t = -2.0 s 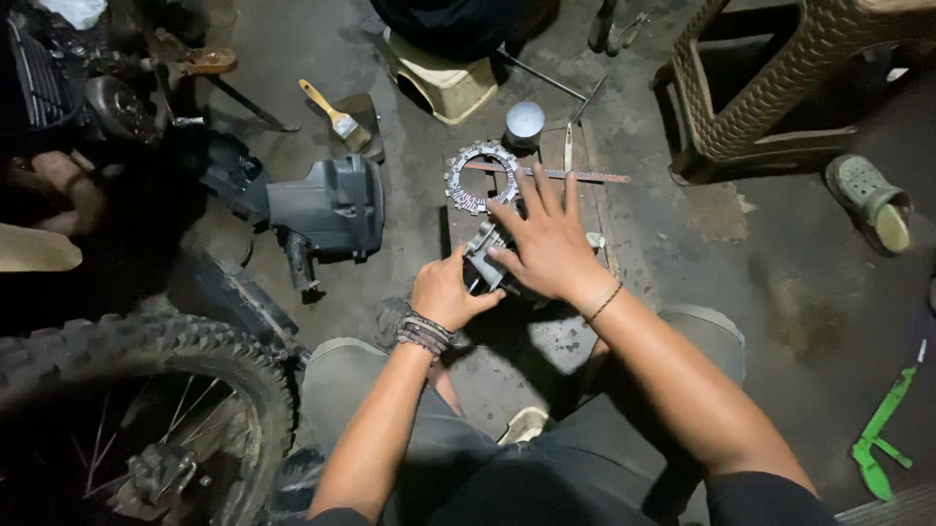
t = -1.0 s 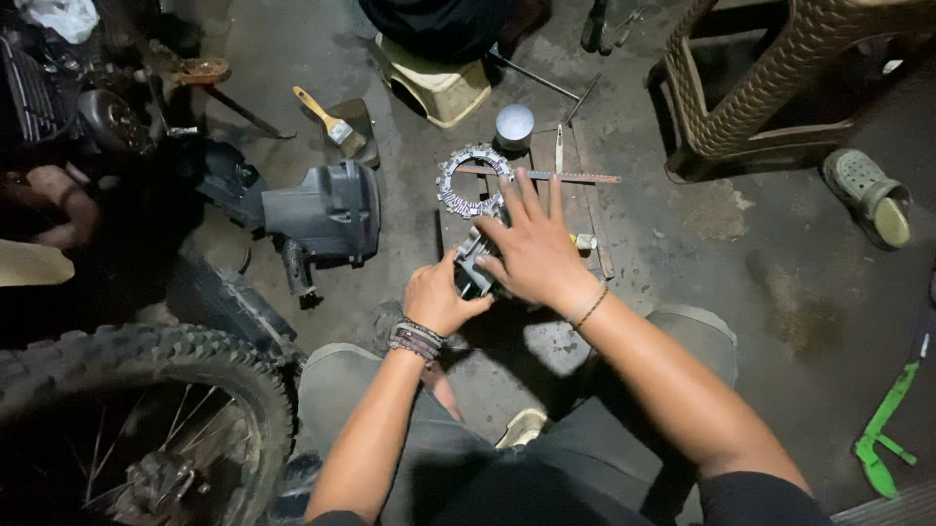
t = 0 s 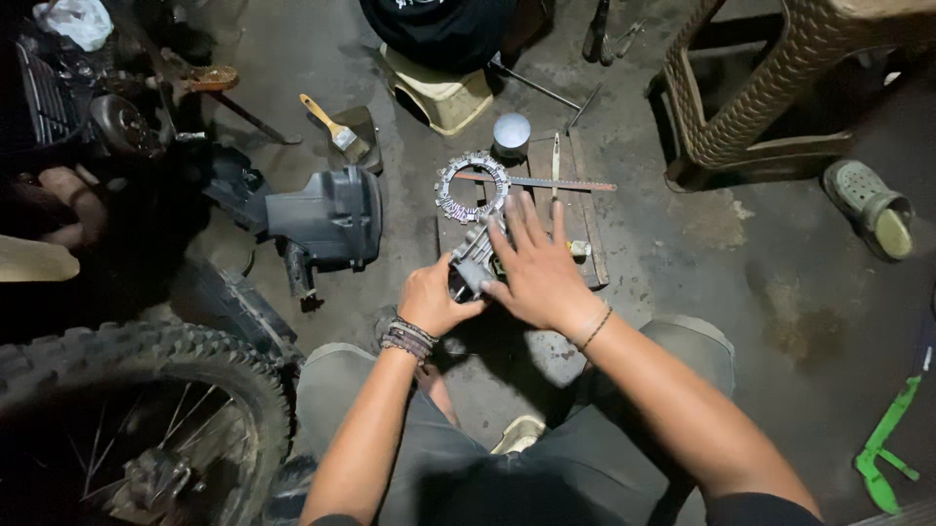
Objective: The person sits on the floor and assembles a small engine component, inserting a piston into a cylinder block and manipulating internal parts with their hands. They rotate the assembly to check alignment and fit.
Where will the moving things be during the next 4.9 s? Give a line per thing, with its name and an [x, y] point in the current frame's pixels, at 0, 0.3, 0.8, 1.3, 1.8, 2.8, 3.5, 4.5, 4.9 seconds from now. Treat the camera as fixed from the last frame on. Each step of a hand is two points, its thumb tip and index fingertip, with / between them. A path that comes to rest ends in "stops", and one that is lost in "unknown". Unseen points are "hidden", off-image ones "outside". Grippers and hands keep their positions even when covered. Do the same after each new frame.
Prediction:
right hand: [479, 286]/[490, 225] [492, 286]/[493, 235] [498, 282]/[496, 228] [511, 284]/[518, 229] [496, 296]/[509, 238] [500, 286]/[506, 236] [495, 288]/[509, 230] [483, 317]/[466, 274] [466, 324]/[449, 285]

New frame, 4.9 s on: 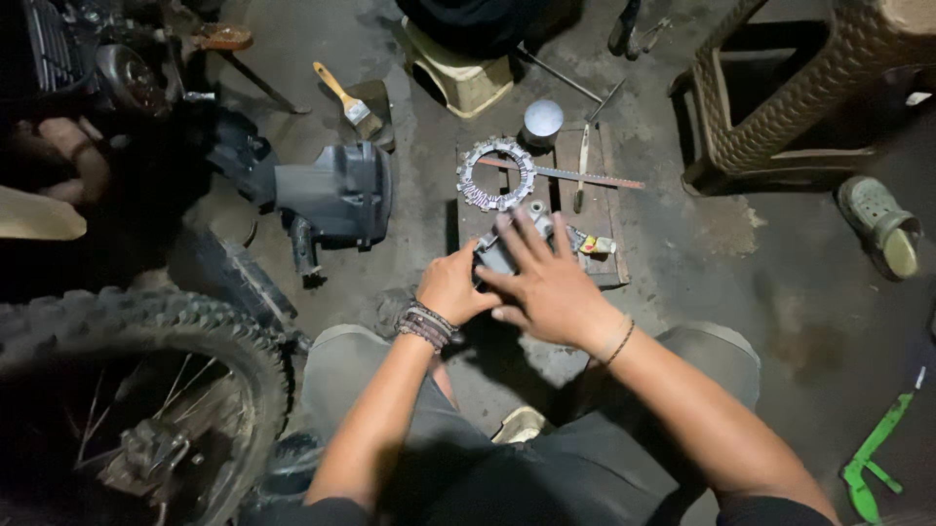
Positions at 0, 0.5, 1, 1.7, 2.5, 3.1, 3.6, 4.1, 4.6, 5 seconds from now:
right hand: [490, 316]/[474, 274] [495, 295]/[495, 254] [498, 265]/[505, 245] [512, 287]/[516, 233] [522, 277]/[525, 240] [513, 280]/[521, 219] [504, 271]/[515, 233] [503, 284]/[511, 235] stops

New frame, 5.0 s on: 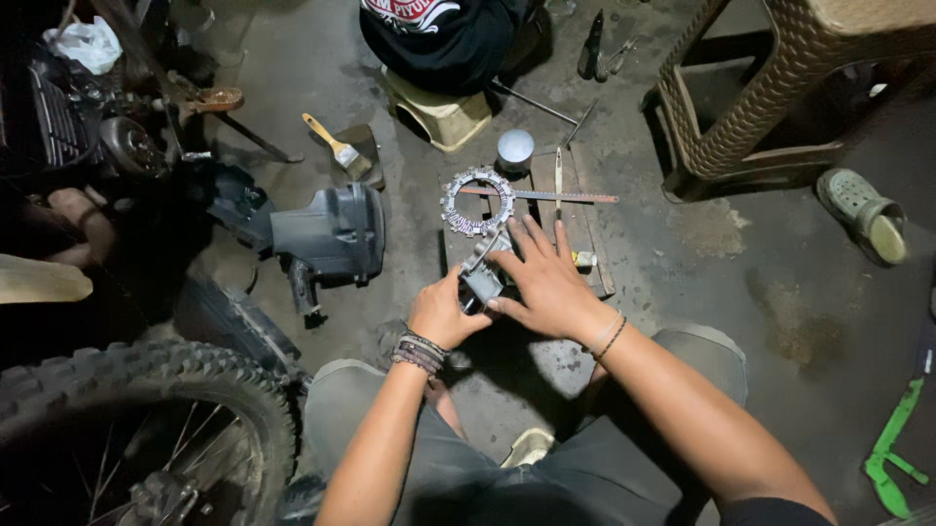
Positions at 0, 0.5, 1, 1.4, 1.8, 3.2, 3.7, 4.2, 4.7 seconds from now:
right hand: [489, 306]/[492, 259] [488, 307]/[493, 259] [486, 304]/[492, 258] [492, 306]/[490, 263] [498, 297]/[497, 260] [495, 328]/[482, 271] [518, 292]/[523, 251] [522, 284]/[530, 243] [513, 305]/[506, 256]

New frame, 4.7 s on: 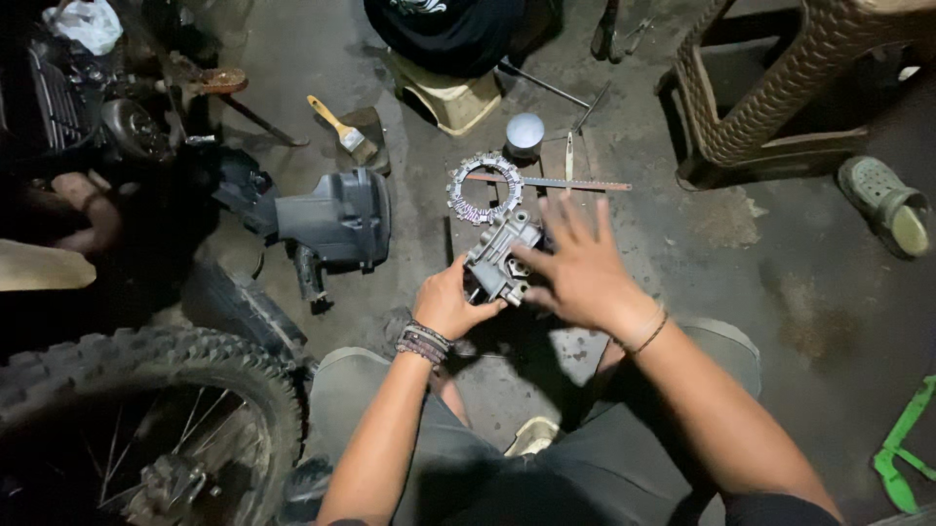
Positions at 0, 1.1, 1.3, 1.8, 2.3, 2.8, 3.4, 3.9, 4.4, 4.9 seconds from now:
right hand: [519, 297]/[512, 246] [521, 297]/[517, 242] [532, 279]/[535, 231] [533, 285]/[531, 237] [532, 277]/[536, 235] [523, 290]/[524, 244] [527, 282]/[530, 239] [518, 312]/[517, 249] [532, 287]/[532, 241] [539, 278]/[541, 231]

